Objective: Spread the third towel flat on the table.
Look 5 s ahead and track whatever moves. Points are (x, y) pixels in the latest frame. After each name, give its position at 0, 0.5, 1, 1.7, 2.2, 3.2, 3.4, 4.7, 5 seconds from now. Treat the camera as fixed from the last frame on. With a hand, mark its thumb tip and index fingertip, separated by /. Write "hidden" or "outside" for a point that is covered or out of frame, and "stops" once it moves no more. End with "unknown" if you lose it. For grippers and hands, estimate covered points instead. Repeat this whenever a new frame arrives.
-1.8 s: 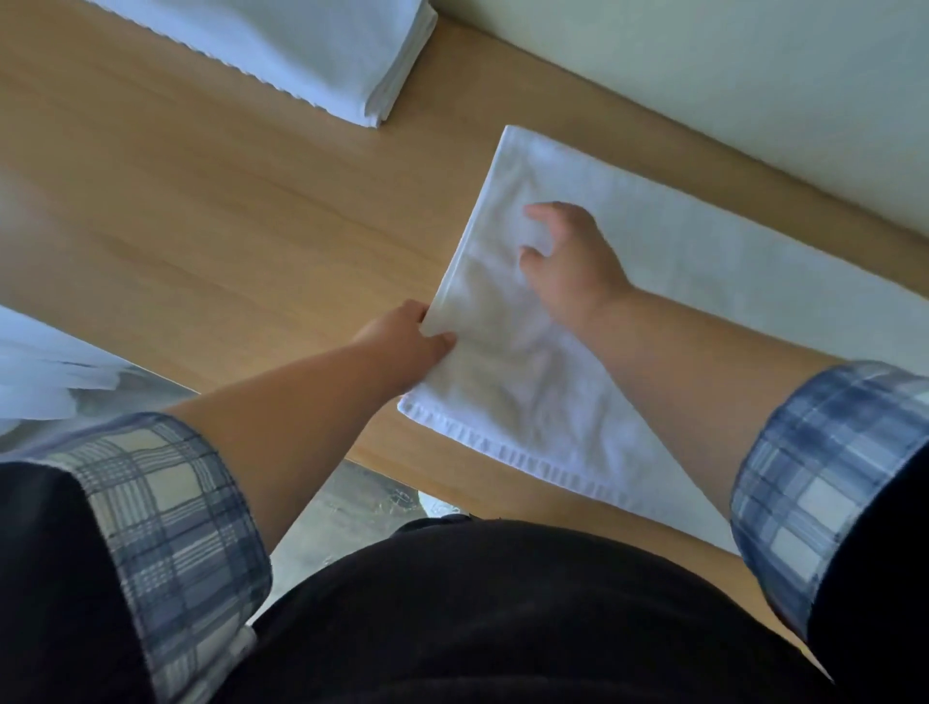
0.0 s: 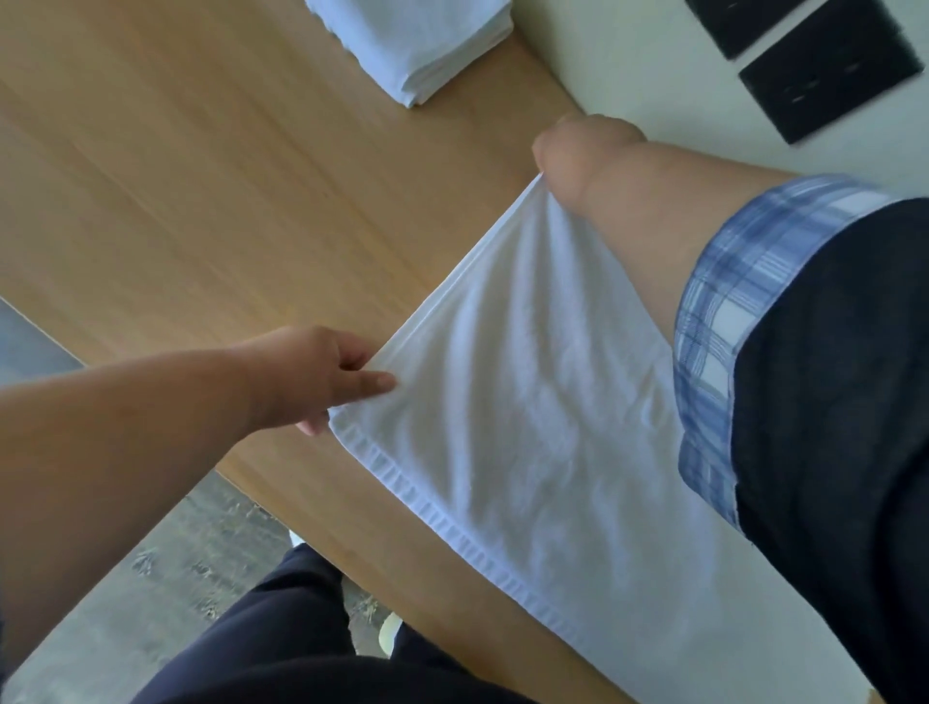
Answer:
white hotel towel: (639, 508) (626, 485) (632, 473) (731, 553) (696, 526) (643, 472) (655, 481) (750, 568) (759, 571)
left hand: (398, 381)/(380, 389) (388, 371)/(385, 387) (382, 361)/(385, 383) (504, 457)/(541, 407) (601, 307)/(613, 251) (731, 549)/(747, 487) (732, 553)/(751, 496) outside outside

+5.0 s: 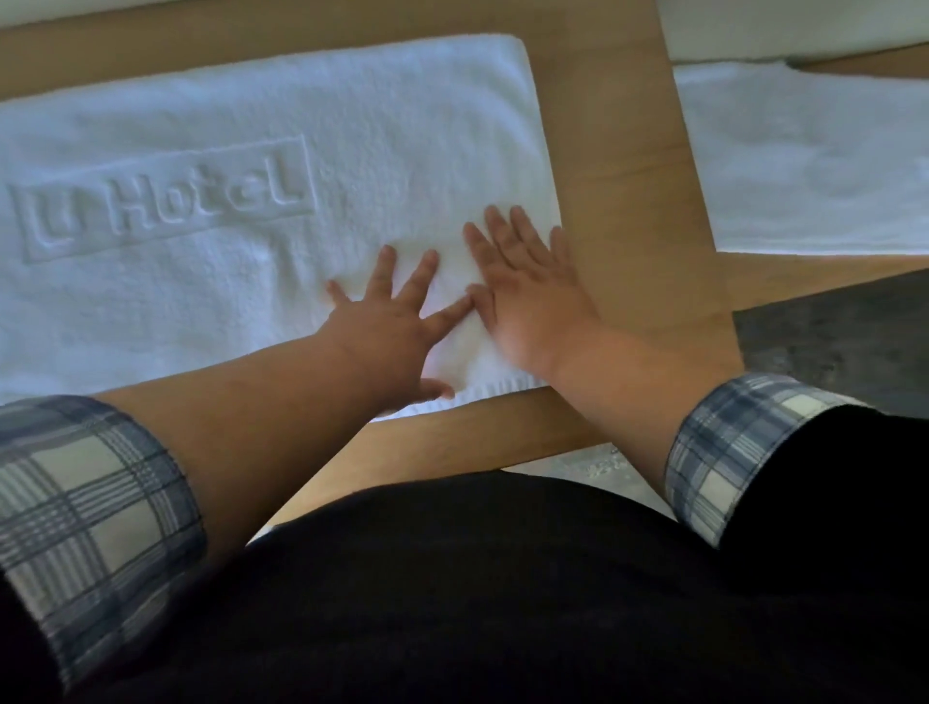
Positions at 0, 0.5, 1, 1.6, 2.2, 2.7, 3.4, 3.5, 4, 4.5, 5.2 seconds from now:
white hotel towel: (189, 261) (198, 252) (207, 249) (172, 280) (187, 270) (194, 265) (185, 265) (188, 265) (188, 271) (185, 255) (163, 254)
left hand: (452, 387)/(470, 288) (465, 396)/(487, 284) (486, 285)/(491, 248) (384, 245)/(400, 241) (480, 379)/(452, 258) (490, 364)/(494, 270) (372, 330)/(361, 271) (368, 331)/(356, 272) (357, 329)/(331, 267) (348, 332)/(330, 263) (204, 298)/(200, 231)
right hand: (473, 284)/(471, 225) (555, 258)/(577, 251) (546, 256)/(509, 262) (526, 287)/(558, 273) (551, 334)/(567, 335) (553, 302)/(547, 304) (503, 85)/(483, 106) (489, 58)/(473, 95) (497, 46)/(479, 56) (529, 298)/(542, 287) (309, 303)/(333, 241)

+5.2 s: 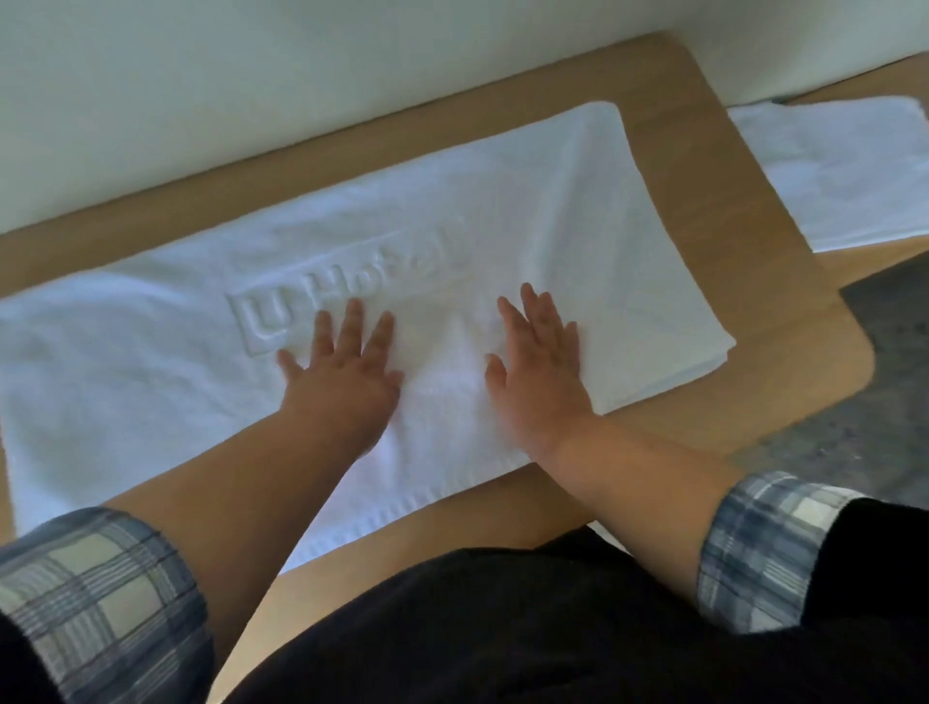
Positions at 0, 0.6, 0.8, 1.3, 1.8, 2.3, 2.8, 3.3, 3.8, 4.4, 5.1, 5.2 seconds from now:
white hotel towel: (363, 334) (425, 326) (433, 321) (367, 328) (362, 330) (334, 346) (318, 351) (361, 341) (386, 329) (378, 328) (386, 333) (388, 335)
left hand: (395, 367)/(384, 310) (545, 260)/(548, 208) (481, 196)/(481, 155) (428, 385)/(414, 321) (367, 299)/(357, 243) (179, 345)/(140, 298) (344, 473)/(349, 412) (348, 422)/(325, 416) (518, 388)/(489, 330) (528, 388)/(487, 332) (520, 387)/(490, 328) (520, 384)/(491, 327)
right hand: (493, 354)/(504, 298) (466, 373)/(493, 313) (468, 376)/(495, 317) (472, 378)/(498, 320) (471, 374)/(498, 317) (470, 365)/(492, 315) (502, 410)/(501, 342) (556, 331)/(535, 278) (528, 267)/(495, 210) (538, 169)/(555, 123) (655, 269)/(701, 227) (665, 279)/(696, 239)

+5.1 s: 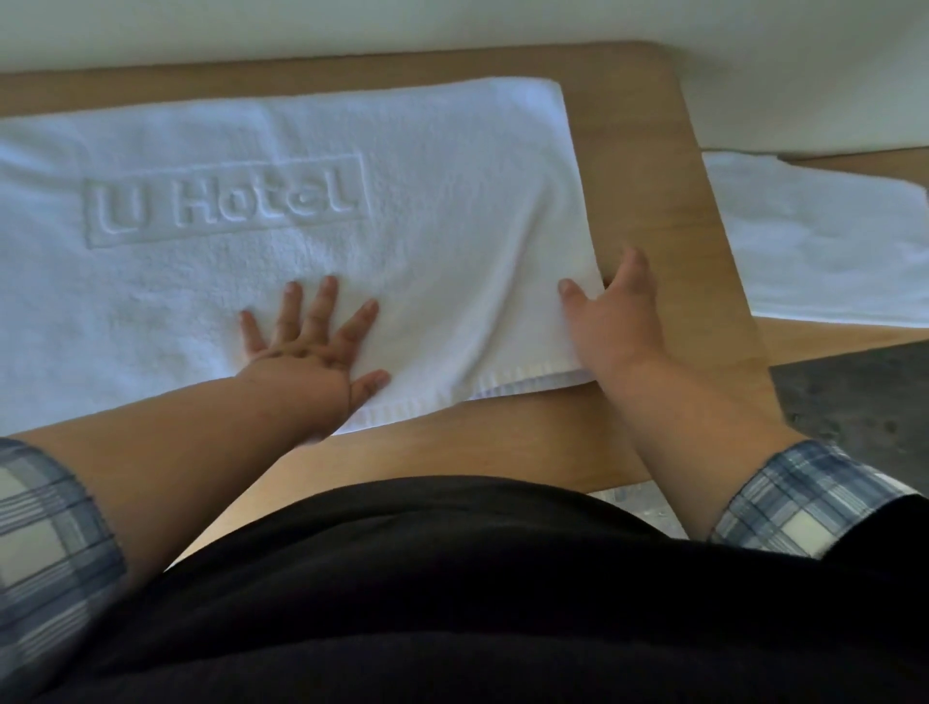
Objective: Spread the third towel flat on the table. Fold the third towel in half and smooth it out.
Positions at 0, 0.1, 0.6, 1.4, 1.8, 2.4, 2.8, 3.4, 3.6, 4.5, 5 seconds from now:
white hotel towel: (239, 269) (240, 271) (238, 266) (249, 252) (259, 255) (247, 278) (43, 305) outside outside outside outside
left hand: (383, 364)/(364, 293) (385, 362)/(363, 291) (386, 366)/(366, 295) (504, 364)/(520, 295) (551, 319)/(566, 232) (565, 342)/(572, 311) (214, 385)/(226, 372) outside outside outside outside
right hand: (568, 277)/(630, 244) (575, 290)/(621, 256) (601, 296)/(614, 292) (578, 288)/(618, 287) (558, 272)/(546, 295) (560, 112)/(530, 140) outside outside outside (18, 274)/(57, 208) (102, 290)/(169, 251)

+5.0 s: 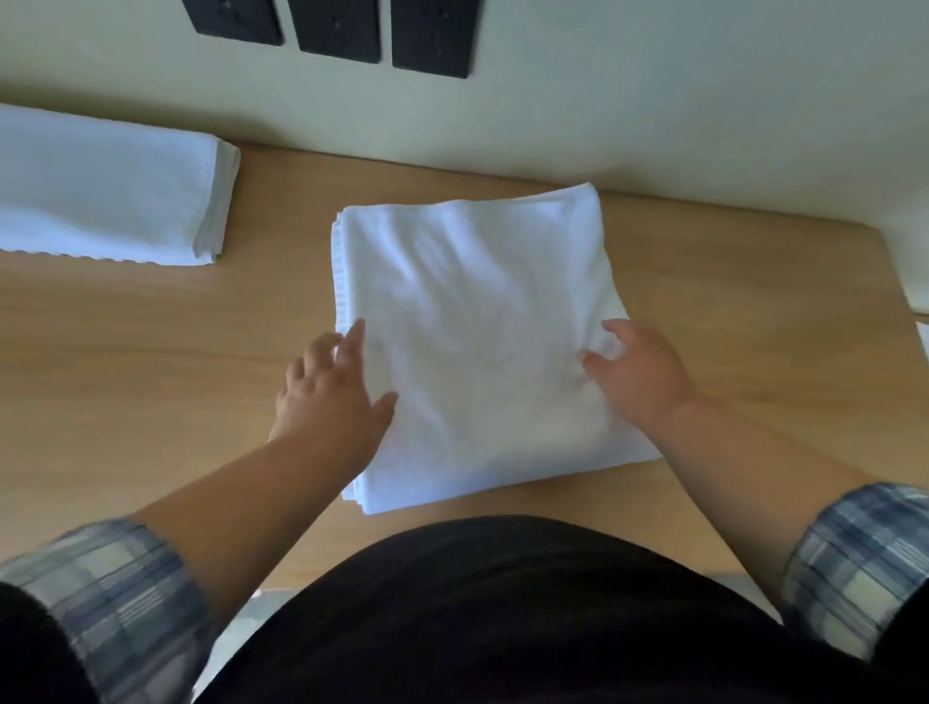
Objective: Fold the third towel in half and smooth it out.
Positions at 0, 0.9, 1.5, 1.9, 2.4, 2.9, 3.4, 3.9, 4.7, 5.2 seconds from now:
white hotel towel: (483, 345) (512, 362) (513, 376) (505, 369) (507, 360) (511, 366) (512, 364) (509, 361) (491, 365) (490, 348)
left hand: (389, 393)/(351, 321) (374, 435)/(361, 452) (447, 471)/(457, 417) (503, 424)/(483, 366) (484, 418)/(459, 366) (484, 424)/(472, 369) (492, 426)/(466, 372) (498, 424)/(478, 367) (497, 430)/(485, 378) (498, 425)/(486, 371)
right hand: (578, 351)/(600, 328) (643, 429)/(637, 432) (652, 464)/(654, 460) (584, 441)/(564, 393) (458, 338)/(438, 301) (391, 262)/(396, 216) (349, 323)/(341, 263) (414, 289)/(409, 238) (522, 237)/(554, 205) (551, 309)/(585, 273)

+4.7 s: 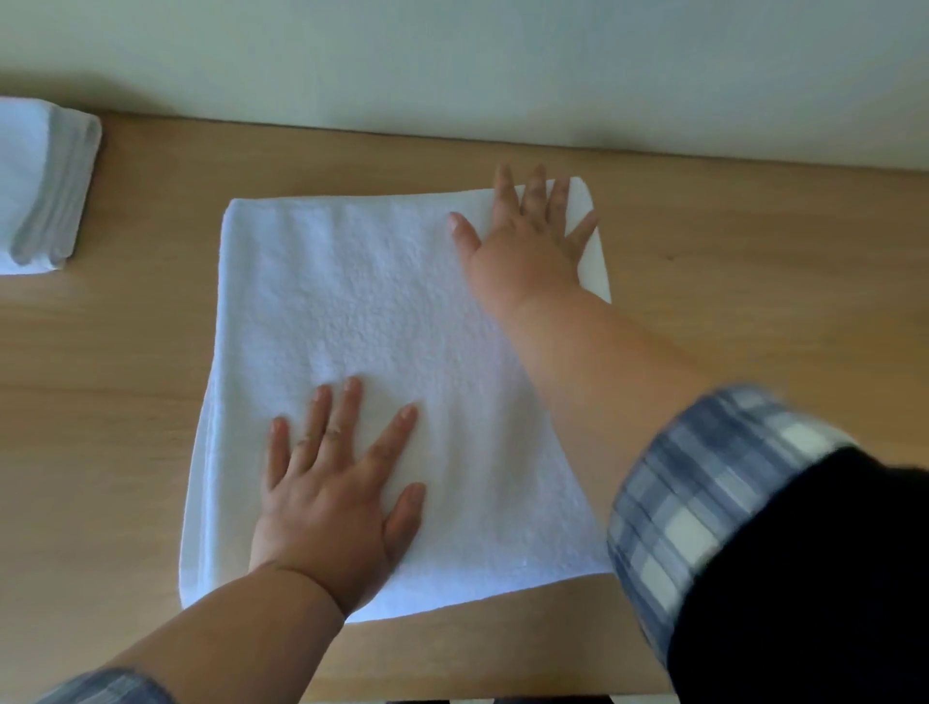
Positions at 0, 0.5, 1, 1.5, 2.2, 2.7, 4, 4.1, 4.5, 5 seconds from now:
white hotel towel: (414, 392) (411, 370) (411, 389) (408, 426) (417, 427) (410, 464) (435, 332) (436, 329) (427, 327) (429, 322)
left hand: (414, 486)/(404, 411) (414, 479)/(403, 401) (415, 480)/(404, 397) (406, 624)/(410, 548) (235, 572)/(274, 511) (185, 603)/(258, 529) (206, 237)/(175, 190) (223, 237)/(177, 185) (461, 305)/(460, 231) (470, 312)/(443, 216)
right hand: (458, 214)/(508, 168) (499, 313)/(551, 260) (460, 540)/(478, 439) (480, 637)/(504, 507) (627, 602)/(602, 511) (605, 612)/(601, 552) (622, 223)/(636, 209) (608, 229)/(625, 223) (595, 234)/(620, 223) (501, 237)/(520, 184)

